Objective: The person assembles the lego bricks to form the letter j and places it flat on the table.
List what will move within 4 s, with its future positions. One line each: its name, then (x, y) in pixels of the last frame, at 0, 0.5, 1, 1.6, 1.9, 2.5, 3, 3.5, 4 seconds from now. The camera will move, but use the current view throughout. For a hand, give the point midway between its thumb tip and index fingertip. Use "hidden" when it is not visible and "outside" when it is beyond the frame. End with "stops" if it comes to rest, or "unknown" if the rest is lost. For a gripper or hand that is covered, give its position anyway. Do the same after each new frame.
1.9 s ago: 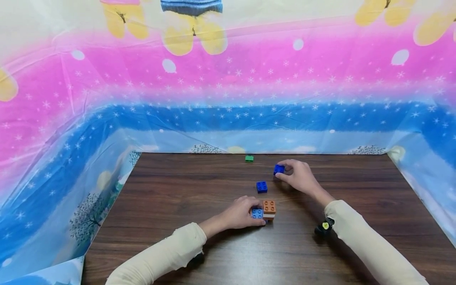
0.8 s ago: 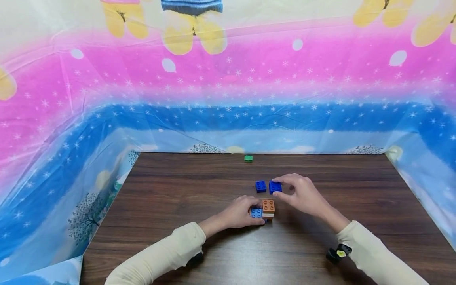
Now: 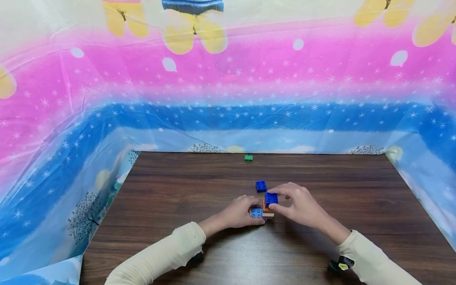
right hand: (262, 197) (261, 199) (260, 200) (261, 201) (261, 201) (261, 201) (262, 194) (261, 180) (258, 179)

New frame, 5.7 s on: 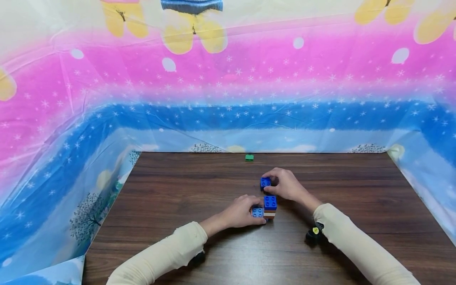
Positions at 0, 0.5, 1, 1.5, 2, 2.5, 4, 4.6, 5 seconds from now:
dark blue square lego brick: (266, 183) (268, 179) (269, 178) (272, 182) (271, 189) (271, 195) stops
right hand: (257, 180) (259, 176) (260, 176) (262, 179) (262, 186) (262, 192) (262, 196) stops

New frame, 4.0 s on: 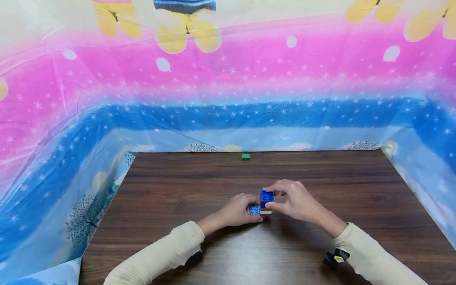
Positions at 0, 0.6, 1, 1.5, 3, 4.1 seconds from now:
dark blue square lego brick: (265, 204) (265, 204) (265, 204) (265, 204) (264, 185) (262, 175)
dark blue square lego brick: (267, 197) (267, 198) (267, 197) (267, 197) (265, 178) (262, 169)
orange, white and light blue lego assembly: (261, 211) (261, 211) (261, 211) (260, 212) (258, 203) (257, 194)
left hand: (258, 208) (257, 209) (257, 209) (255, 208) (242, 199) (241, 190)
right hand: (258, 195) (258, 195) (258, 195) (259, 196) (259, 177) (257, 170)

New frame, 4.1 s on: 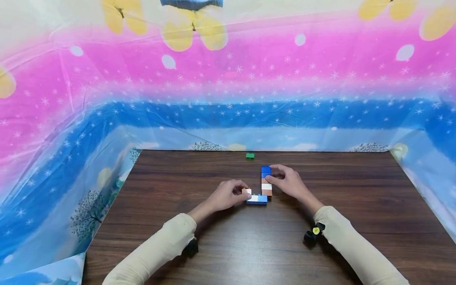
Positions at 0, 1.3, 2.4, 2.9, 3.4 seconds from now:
green lego brick: (250, 156) (250, 156) (250, 156) (252, 156) (261, 160)
right hand: (261, 170) (259, 160) (246, 154) (248, 156) (256, 159)

